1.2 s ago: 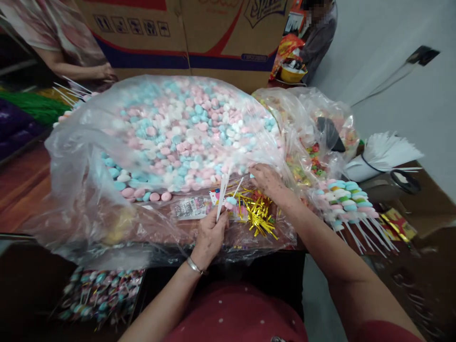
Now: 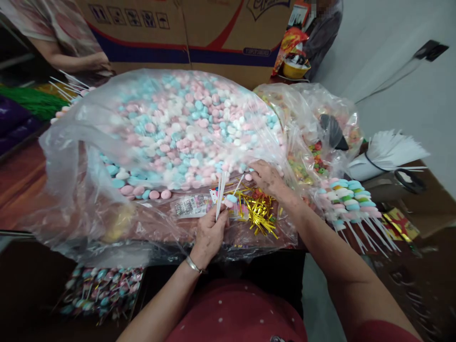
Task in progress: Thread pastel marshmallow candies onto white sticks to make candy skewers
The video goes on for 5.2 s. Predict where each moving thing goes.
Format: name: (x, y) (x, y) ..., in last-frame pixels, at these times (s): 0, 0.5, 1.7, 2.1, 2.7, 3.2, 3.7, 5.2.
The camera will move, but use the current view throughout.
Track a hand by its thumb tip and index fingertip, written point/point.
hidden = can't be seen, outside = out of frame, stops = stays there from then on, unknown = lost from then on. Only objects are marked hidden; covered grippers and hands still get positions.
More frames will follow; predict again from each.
bunch of white sticks: (221, 194) (221, 194) hidden (223, 193) (225, 195) (234, 199) (234, 198) (224, 195)
white stick with stacked pastel candies: (232, 198) (232, 198) hidden (233, 198) (234, 199) (240, 202) (240, 203) (234, 199)
blue marshmallow: (232, 199) (232, 198) hidden (233, 198) (234, 199) (240, 202) (240, 203) (234, 200)
right hand: (252, 173)/(245, 172) (251, 177)/(247, 177) (255, 177)/(251, 178) (258, 188)/(258, 189) (260, 191)/(256, 192) (258, 183)/(258, 182) (257, 184)/(257, 182) (255, 179)/(249, 178)

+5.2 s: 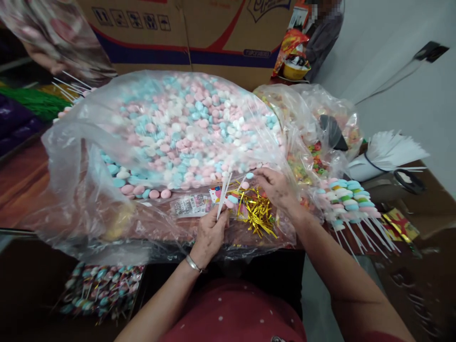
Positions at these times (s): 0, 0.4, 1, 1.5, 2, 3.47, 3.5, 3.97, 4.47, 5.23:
pink marshmallow: hidden hidden hidden hidden (251, 177) (246, 180) (246, 180) (241, 181) (246, 181) (248, 181)
right hand: (254, 179)/(248, 178) (250, 178)/(247, 177) (244, 183)/(243, 182) (246, 184)/(241, 183) (250, 174)/(254, 171) (252, 176)/(248, 177) (252, 176)/(248, 177) (250, 183)/(241, 178) (254, 175)/(248, 175) (252, 176)/(248, 175)

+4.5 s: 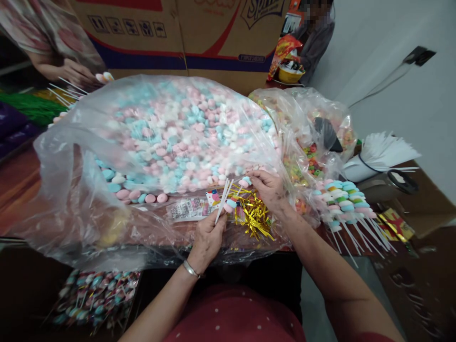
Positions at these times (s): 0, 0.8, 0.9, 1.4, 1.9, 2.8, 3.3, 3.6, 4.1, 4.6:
pink marshmallow: (243, 183) (245, 183) (244, 184) (240, 185) (229, 198) (231, 195) (232, 195) (232, 196) (235, 196) (238, 198)
blue marshmallow: (246, 180) (246, 178) (245, 180) (241, 183) (230, 195) (233, 191) (233, 192) (233, 192) (237, 192) (240, 195)
left hand: (226, 215)/(231, 211) (226, 215)/(231, 212) (226, 214)/(231, 214) (224, 214)/(229, 218) (225, 213)/(228, 218) (224, 212)/(226, 220) (225, 213)/(226, 221) (225, 213)/(227, 219) (226, 214)/(230, 216) (229, 215)/(231, 221)
right hand: (250, 178)/(244, 178) (248, 179)/(245, 177) (248, 181)/(243, 178) (245, 187)/(237, 182) (234, 199)/(223, 193) unknown

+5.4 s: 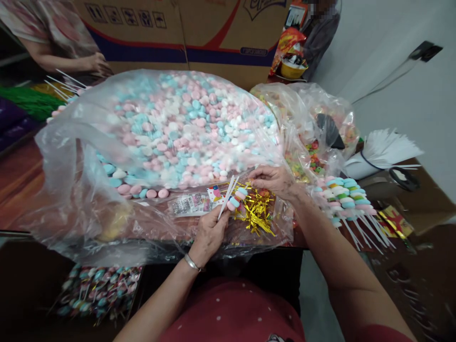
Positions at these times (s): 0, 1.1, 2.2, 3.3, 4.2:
bunch of white sticks: (228, 197) (225, 198) (216, 195) stops
orange gummy candy: (249, 182) (247, 191) (237, 188) stops
left hand: (230, 212)/(233, 219) (229, 213)/(233, 211) (226, 209)/(228, 213) (225, 209)/(228, 213) (225, 210)/(229, 210)
right hand: (250, 183)/(249, 180) (249, 189)/(249, 187) (246, 178)/(242, 178) (253, 174)/(252, 177) (249, 178)/(244, 178)

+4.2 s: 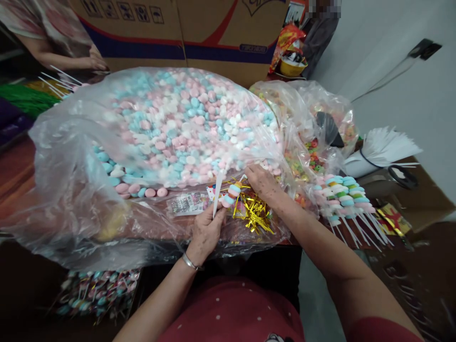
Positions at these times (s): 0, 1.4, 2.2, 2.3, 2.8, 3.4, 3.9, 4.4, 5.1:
bunch of white sticks: (217, 194) (224, 194) (216, 192) (212, 193) (208, 199) (205, 200) (203, 197) (208, 197) (211, 196)
white stick with stacked pastel candies: (232, 195) (233, 196) (232, 191) (232, 189) (257, 186) (341, 189) stops
single white stick: hidden hidden hidden hidden hidden hidden (213, 187) (225, 187) (231, 188)
blue marshmallow: (229, 199) (231, 199) (227, 198) (227, 199) (254, 196) hidden hidden hidden hidden
blue marshmallow: (235, 189) (237, 190) (233, 189) (232, 189) (260, 182) hidden hidden hidden hidden
orange gummy candy: (237, 185) (239, 185) (234, 185) (235, 185) (263, 178) hidden hidden hidden hidden
blue and pink marshmallow: hidden (244, 176) (237, 178) (238, 178) (266, 171) hidden hidden hidden hidden
left hand: (225, 208)/(229, 208) (228, 208)/(232, 211) (225, 207)/(227, 214) (224, 207)/(227, 211) (225, 210)/(222, 204) (224, 205)/(222, 211) (218, 202)/(225, 205) (223, 204)/(224, 204) (228, 205)/(226, 210)
right hand: (249, 177)/(244, 177) (245, 176)/(245, 174) (243, 180)/(242, 166) (248, 178)/(244, 167) (254, 187)/(256, 171) (346, 184)/(349, 180) (256, 181)/(250, 180) (242, 161)/(237, 159) (246, 177)/(240, 178)

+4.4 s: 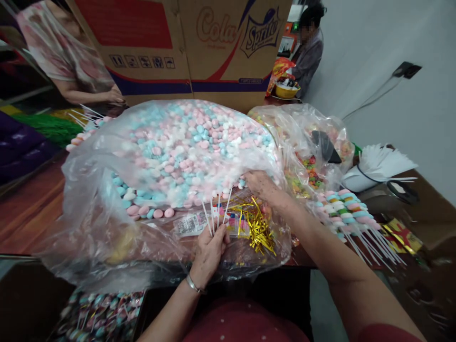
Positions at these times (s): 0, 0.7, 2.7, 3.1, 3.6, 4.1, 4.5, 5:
bunch of white sticks: (212, 218) (214, 216) hidden (227, 214) (226, 215) (224, 216) (223, 216) (219, 215)
single white stick: (227, 206) (233, 207) hidden (240, 213) (238, 211) (235, 213) (234, 215) (230, 216)
white marshmallow: hidden hidden (251, 189) (252, 193) (247, 195) (243, 197) (242, 200) (230, 217)
right hand: (243, 180)/(238, 178) (247, 195)/(241, 196) (249, 190)/(249, 188) (251, 194)/(252, 189) (248, 197)/(246, 193) (247, 199)/(239, 193) (247, 201)/(237, 196) (245, 207)/(234, 200)

